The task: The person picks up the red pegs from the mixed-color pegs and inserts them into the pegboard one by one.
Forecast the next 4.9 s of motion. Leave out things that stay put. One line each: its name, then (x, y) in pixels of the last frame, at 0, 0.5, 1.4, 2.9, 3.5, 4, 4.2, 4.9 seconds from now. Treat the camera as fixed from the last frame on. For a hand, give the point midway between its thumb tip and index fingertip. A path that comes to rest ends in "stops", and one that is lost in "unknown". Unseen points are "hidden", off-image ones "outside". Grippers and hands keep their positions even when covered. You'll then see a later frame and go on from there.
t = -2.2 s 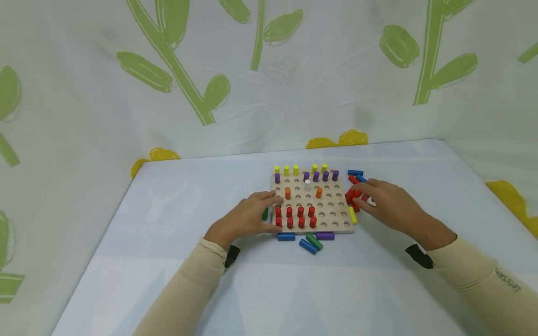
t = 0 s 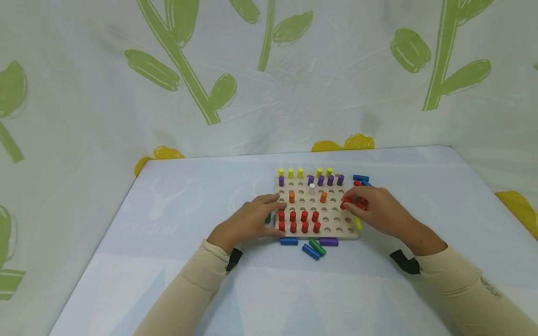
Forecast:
red peg: (346, 203) (342, 204) (332, 214) (329, 216) stops
right hand: (344, 206) (342, 207) (333, 219) (327, 219) (334, 212) (352, 200) (357, 202) (359, 212)

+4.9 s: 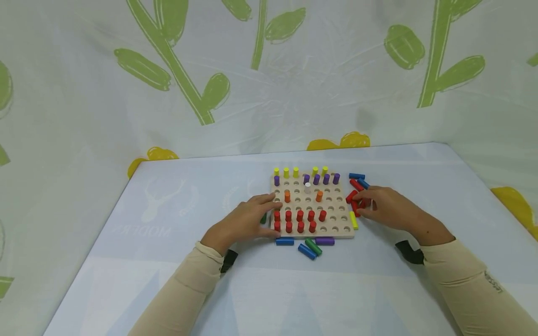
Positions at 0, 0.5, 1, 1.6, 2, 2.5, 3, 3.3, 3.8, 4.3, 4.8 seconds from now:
red peg: (356, 207) (356, 207) (356, 207) (354, 203) (348, 206) (340, 215) (331, 221) (327, 223) (326, 225) stops
right hand: (355, 211) (354, 212) (352, 212) (350, 209) (343, 212) (336, 220) (328, 225) (324, 228) (323, 232) stops

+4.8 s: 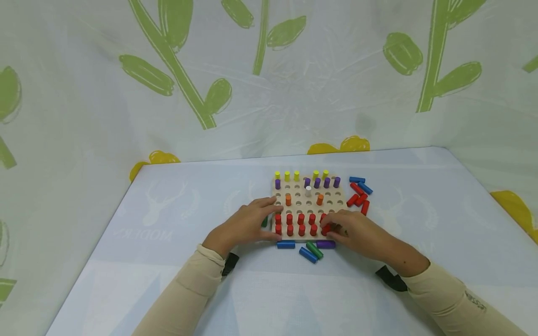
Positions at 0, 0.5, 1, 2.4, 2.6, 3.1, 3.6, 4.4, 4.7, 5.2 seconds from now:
red peg: (365, 207) (365, 207) hidden (366, 207) (366, 207) (366, 206) (364, 205) (347, 213) (341, 215) (337, 217)
right hand: (324, 236) (328, 227) (346, 208) (363, 209) (363, 209) (361, 211) (360, 210) (345, 214) (339, 217) (336, 220)

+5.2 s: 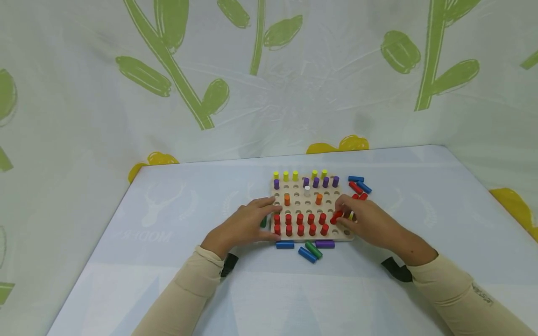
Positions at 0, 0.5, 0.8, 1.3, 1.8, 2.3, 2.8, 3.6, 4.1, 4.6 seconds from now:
right hand: (335, 219) (333, 222) (331, 223) (335, 219) (340, 213) (347, 208) (353, 204) (360, 206) (361, 211) (360, 213)

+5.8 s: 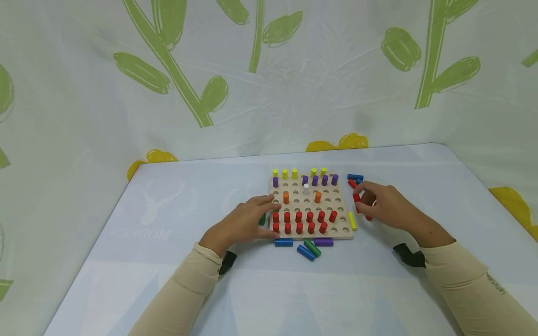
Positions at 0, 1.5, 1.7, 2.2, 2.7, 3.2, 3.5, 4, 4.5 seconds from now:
red peg: (357, 201) (337, 224) (337, 224) stops
right hand: (353, 203) (335, 226) (335, 227) (332, 229) (331, 231) (332, 231) (339, 220) (353, 197) (351, 190)

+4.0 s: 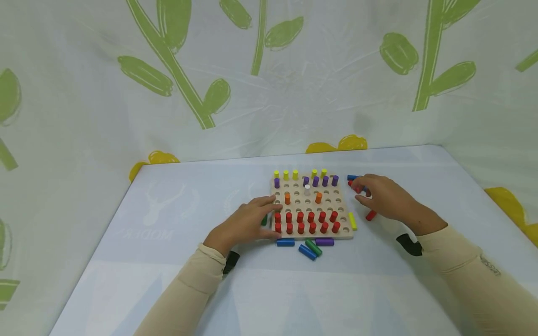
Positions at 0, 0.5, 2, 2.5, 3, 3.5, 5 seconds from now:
red peg: (355, 187) (354, 185) (352, 189) (352, 191) (353, 194) (351, 202) (345, 215)
right hand: (352, 197) (350, 190) (347, 193) (348, 194) (349, 199) (347, 206) (341, 218)

